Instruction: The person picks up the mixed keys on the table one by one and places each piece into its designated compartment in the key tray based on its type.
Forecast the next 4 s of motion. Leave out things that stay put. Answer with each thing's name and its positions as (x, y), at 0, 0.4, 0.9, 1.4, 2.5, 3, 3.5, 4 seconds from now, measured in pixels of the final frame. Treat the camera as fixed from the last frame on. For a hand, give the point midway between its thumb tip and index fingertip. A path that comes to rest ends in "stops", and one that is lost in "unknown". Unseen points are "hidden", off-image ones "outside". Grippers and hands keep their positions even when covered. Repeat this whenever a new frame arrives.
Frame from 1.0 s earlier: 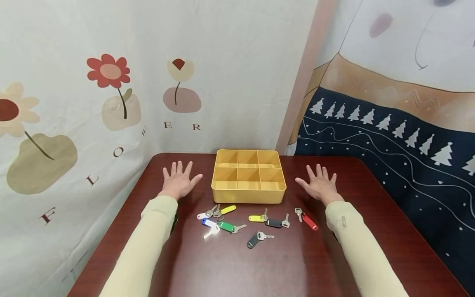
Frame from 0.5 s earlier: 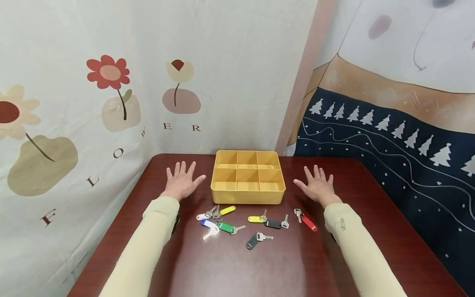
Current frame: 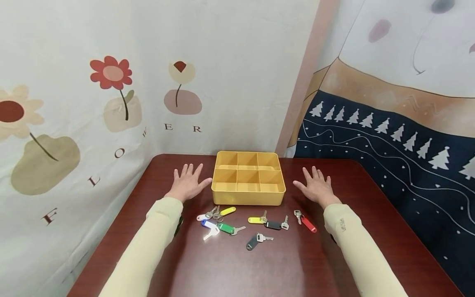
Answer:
key with red tag: (306, 222) (306, 222) (306, 222) (306, 222) (306, 222) (306, 223) (306, 220) (299, 195)

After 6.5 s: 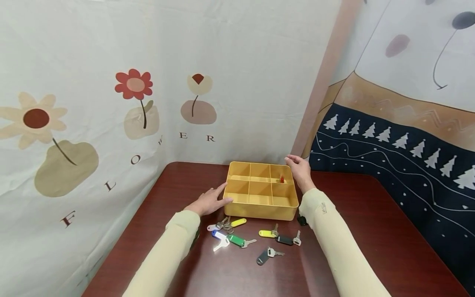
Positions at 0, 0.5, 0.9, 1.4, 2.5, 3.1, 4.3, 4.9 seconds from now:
right hand: (281, 158) (284, 160) (286, 162) (283, 165) (271, 174) (264, 183) (271, 197) (274, 212)

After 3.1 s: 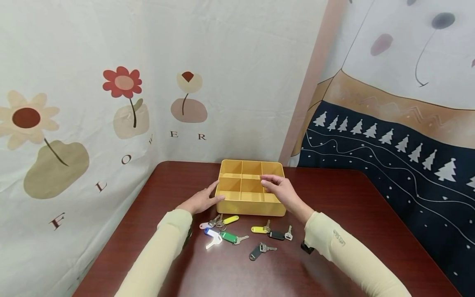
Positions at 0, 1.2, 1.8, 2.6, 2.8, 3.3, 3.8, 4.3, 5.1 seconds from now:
right hand: (255, 180) (262, 194) (266, 208) (258, 230) (258, 233) (255, 241) stops

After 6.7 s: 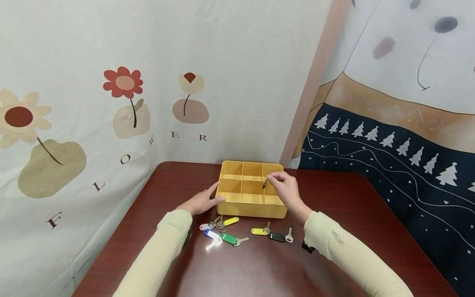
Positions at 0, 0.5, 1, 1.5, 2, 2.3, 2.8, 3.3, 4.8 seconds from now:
key with black tag: (265, 183) (264, 171) (262, 167) (259, 167) (252, 174) (248, 177) stops
right hand: (261, 177) (260, 166) (258, 160) (254, 161) (254, 159) (261, 160) (266, 163) (273, 169) (291, 209)

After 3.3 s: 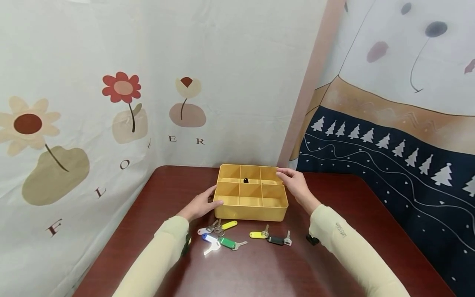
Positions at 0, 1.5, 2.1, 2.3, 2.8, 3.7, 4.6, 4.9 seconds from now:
key with black tag: (280, 241) (280, 241) (280, 241) (280, 241) (279, 240) (280, 234) (282, 213) (278, 203)
right hand: (271, 172) (289, 211) (283, 235) (281, 238) (278, 241) (279, 232) (278, 210) (274, 199)

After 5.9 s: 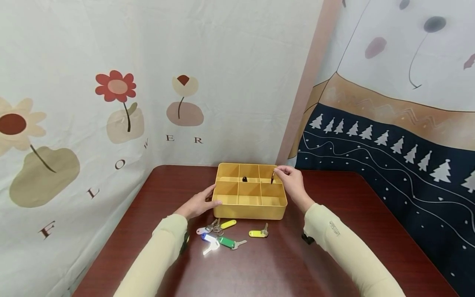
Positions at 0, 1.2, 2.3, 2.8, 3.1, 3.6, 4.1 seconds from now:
key with black tag: (272, 177) (260, 166) hidden hidden hidden hidden hidden
right hand: (269, 170) (255, 160) (252, 160) (261, 164) (269, 169) (269, 178) (266, 188)

